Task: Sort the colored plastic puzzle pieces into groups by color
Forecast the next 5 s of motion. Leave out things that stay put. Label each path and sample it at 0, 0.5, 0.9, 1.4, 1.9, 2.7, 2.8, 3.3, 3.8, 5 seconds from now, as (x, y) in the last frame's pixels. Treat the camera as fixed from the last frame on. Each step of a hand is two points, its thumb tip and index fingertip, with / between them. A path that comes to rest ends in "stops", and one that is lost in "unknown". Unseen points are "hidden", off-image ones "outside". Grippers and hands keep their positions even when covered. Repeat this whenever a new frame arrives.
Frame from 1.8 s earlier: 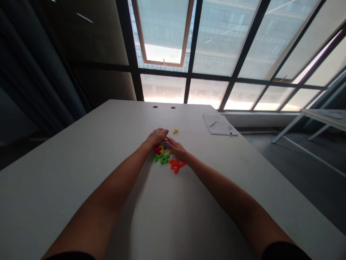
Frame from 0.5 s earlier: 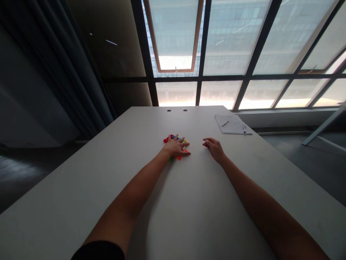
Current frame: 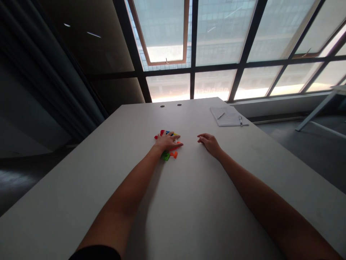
pile of colored plastic pieces: (168, 144) (166, 144) (168, 147) (167, 147) (167, 149) (145, 151) (143, 152) (141, 155) (143, 156) (138, 156)
yellow plastic piece: (177, 141) (177, 141) (177, 141) (177, 141) (177, 141) (177, 141) (177, 141) (177, 141) (177, 142) (154, 146)
orange plastic screw: hidden hidden (179, 142) (178, 141) (183, 143) (183, 145) (175, 149) (171, 152) hidden hidden
left hand: (184, 145)/(180, 137) (181, 141)/(175, 133) (180, 145)/(176, 132) (181, 146)/(177, 131) (187, 148)/(181, 137) (160, 150)/(162, 143) (159, 149)/(159, 142) (166, 154)/(162, 143) (196, 164)/(191, 144) (170, 157)/(170, 154)
right hand: (199, 137)/(197, 137) (199, 138)/(197, 138) (199, 138)/(197, 138) (199, 139)/(196, 139) (198, 139)/(196, 139) (182, 153)/(181, 143) (178, 157)/(177, 144) (183, 148)/(183, 139) (197, 134)/(192, 135) (194, 138)/(191, 140)

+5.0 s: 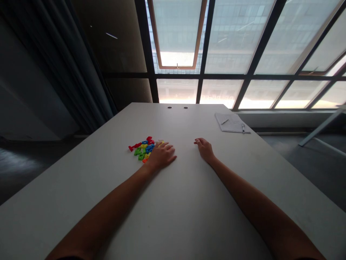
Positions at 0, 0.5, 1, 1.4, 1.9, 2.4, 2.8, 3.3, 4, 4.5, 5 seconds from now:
left hand: (174, 154)/(174, 152) (171, 150)/(171, 152) (184, 165)/(186, 163) (185, 169)/(185, 155) (187, 176)/(184, 157) (187, 176)/(184, 156) (188, 176)/(184, 157) (187, 176)/(184, 156) stops
right hand: (197, 139)/(194, 141) (198, 141)/(195, 141) (204, 151)/(199, 149) (192, 170)/(192, 149) (190, 178)/(191, 156) (190, 177)/(191, 156) stops

